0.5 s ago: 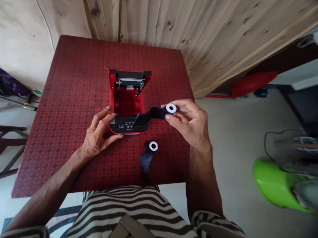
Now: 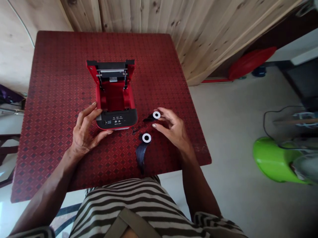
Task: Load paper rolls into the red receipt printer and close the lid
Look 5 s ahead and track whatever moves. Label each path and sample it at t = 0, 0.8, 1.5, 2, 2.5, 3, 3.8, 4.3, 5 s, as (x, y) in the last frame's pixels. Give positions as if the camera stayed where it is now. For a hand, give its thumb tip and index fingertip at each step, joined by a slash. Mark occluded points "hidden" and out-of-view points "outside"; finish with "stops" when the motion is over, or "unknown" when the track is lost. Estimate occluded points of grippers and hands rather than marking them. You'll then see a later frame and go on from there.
red and black receipt printer lid: (112, 71) (112, 71) (112, 71) (112, 71) (115, 91) (115, 95) (113, 72) stops
black paper roll with white end: (146, 138) (126, 104) (114, 103) stops
left hand: (113, 132)/(101, 109) (112, 133)/(102, 110) (114, 133)/(102, 110) (98, 118)/(84, 86) (101, 111)/(110, 96) (109, 134)/(112, 104) (111, 133)/(103, 116) (111, 132)/(101, 116) (112, 131)/(100, 114)
right hand: (154, 125)/(158, 110) (131, 112)/(120, 99) (119, 100)/(115, 103) (116, 114)/(111, 114) (120, 124)/(114, 124) (121, 122)/(117, 123) (141, 110)/(137, 115) (138, 112)/(134, 108) (131, 103)/(123, 102)

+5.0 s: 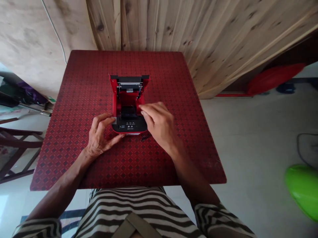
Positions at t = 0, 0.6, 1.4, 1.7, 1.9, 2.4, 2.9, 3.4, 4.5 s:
red and black receipt printer lid: (129, 84) (129, 84) (129, 84) (129, 84) (129, 84) (129, 84) (129, 84) (129, 84) (131, 102)
black paper roll with white end: (166, 124) (166, 124) (166, 124) (166, 124) (166, 124) (169, 129) (127, 109) (128, 110) hidden
black paper roll with white end: (128, 111) (125, 109) (171, 103) (168, 110) stops
left hand: (123, 134)/(116, 119) (122, 135)/(115, 117) (122, 134)/(115, 115) (123, 134)/(116, 116) (123, 134)/(115, 115) (123, 135)/(115, 117) (122, 135)/(116, 118) (123, 134)/(116, 117) (119, 121)/(127, 110)
right hand: (143, 111)/(136, 109) (129, 108)/(126, 110) (166, 110)/(170, 101) (166, 115)/(165, 109) (174, 120)/(174, 109) (165, 132)/(165, 124) (131, 111)/(126, 110) (130, 109)/(126, 112) (135, 128)/(129, 132)

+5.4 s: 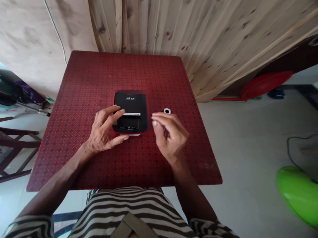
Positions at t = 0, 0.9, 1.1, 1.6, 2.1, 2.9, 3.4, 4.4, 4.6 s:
black paper roll with white end: hidden hidden hidden (129, 111) (127, 109) (166, 140) (148, 149) stops
black paper roll with white end: (167, 112) (167, 112) (167, 112) (167, 112) (167, 112) (167, 112) (167, 112) (129, 109) (128, 111)
left hand: (127, 138)/(124, 112) (122, 135)/(117, 119) stops
right hand: (154, 122)/(150, 119) (152, 119)/(144, 114) (152, 119)/(144, 114) (151, 119)/(143, 114) (129, 106)/(125, 110) (162, 146)/(159, 133) (155, 154)/(152, 140) (135, 109)/(128, 111) (134, 109)/(129, 112)

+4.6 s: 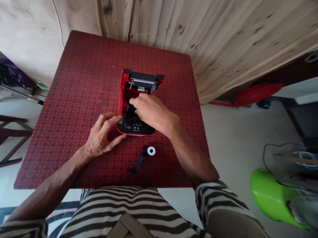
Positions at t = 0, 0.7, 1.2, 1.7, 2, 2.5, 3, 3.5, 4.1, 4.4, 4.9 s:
red and black receipt printer lid: (142, 80) (142, 80) (141, 100) (138, 101) (141, 81) stops
left hand: (125, 135)/(121, 117) (123, 91)/(115, 59) (128, 128)/(136, 106) (129, 140)/(132, 111) (129, 135)/(129, 110) (123, 133)/(120, 117) (121, 132)/(122, 117) (125, 132)/(122, 116) (126, 137)/(122, 121) stops
right hand: (139, 107)/(133, 109) (143, 119)/(136, 121) (144, 129)/(136, 127) (143, 129)/(135, 126) (162, 121)/(158, 113) (154, 118)/(146, 114) (155, 117)/(147, 113) (155, 117)/(147, 111) (158, 112)/(152, 109) (133, 106)/(130, 108) (133, 109)/(129, 109)

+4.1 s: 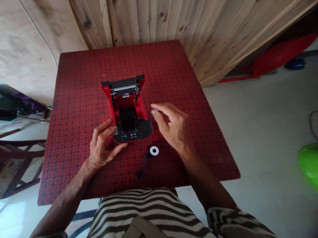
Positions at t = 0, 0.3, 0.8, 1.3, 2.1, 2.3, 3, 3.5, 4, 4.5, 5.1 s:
red and black receipt printer lid: (124, 87) (124, 87) (124, 87) (124, 87) (124, 87) (124, 87) (124, 87) (124, 87) (124, 87) (126, 92) (127, 107)
black paper roll with white end: (153, 151) (153, 151) (153, 151) (153, 151) (153, 151) (153, 151) (141, 129) (127, 115) stops
black paper roll with white end: (128, 116) (123, 112) (124, 111) (168, 113) (166, 122) stops
left hand: (126, 142)/(115, 128) (124, 142)/(113, 127) (124, 142)/(114, 127) (125, 142)/(113, 127) (125, 142)/(114, 127) (126, 144)/(114, 128) (125, 144)/(114, 127) (125, 145)/(114, 128) (120, 148)/(105, 121) (109, 98)/(114, 77) (123, 150)/(125, 121)
right hand: (150, 112)/(144, 110) (126, 111)/(124, 114) (127, 114)/(123, 114) (165, 119)/(168, 111) (155, 155)/(157, 138) (157, 157)/(152, 146) (142, 132)/(134, 129) (131, 113)/(127, 115) (126, 127)/(120, 119) (134, 132)/(128, 131) (135, 136)/(127, 135)

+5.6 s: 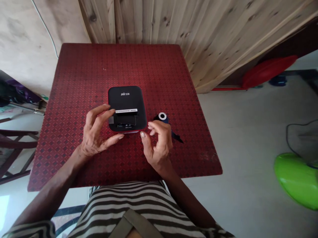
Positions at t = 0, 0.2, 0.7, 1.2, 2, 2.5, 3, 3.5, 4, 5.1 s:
red and black receipt printer lid: (126, 99) (126, 99) (126, 99) (126, 91) (124, 80) stops
black paper roll with white end: (125, 110) (125, 110) (125, 110) (125, 110) (125, 107) (124, 105) (148, 146) (144, 146) stops
black paper roll with white end: (161, 117) (161, 117) (161, 117) (161, 117) (161, 117) (161, 117) (161, 117) (161, 117) (160, 115) (126, 108)
left hand: (122, 135)/(114, 112) (119, 133)/(112, 118) (119, 133)/(112, 118) (120, 133)/(113, 118) (120, 133)/(113, 117) stops
right hand: (143, 133)/(145, 123) (133, 135)/(142, 122) (132, 133)/(140, 120) (133, 133)/(138, 121) (126, 105)/(123, 107) (126, 107)/(122, 105) (148, 152)/(144, 144) (176, 131)/(170, 128) (160, 122)/(156, 115) (130, 106)/(125, 109)

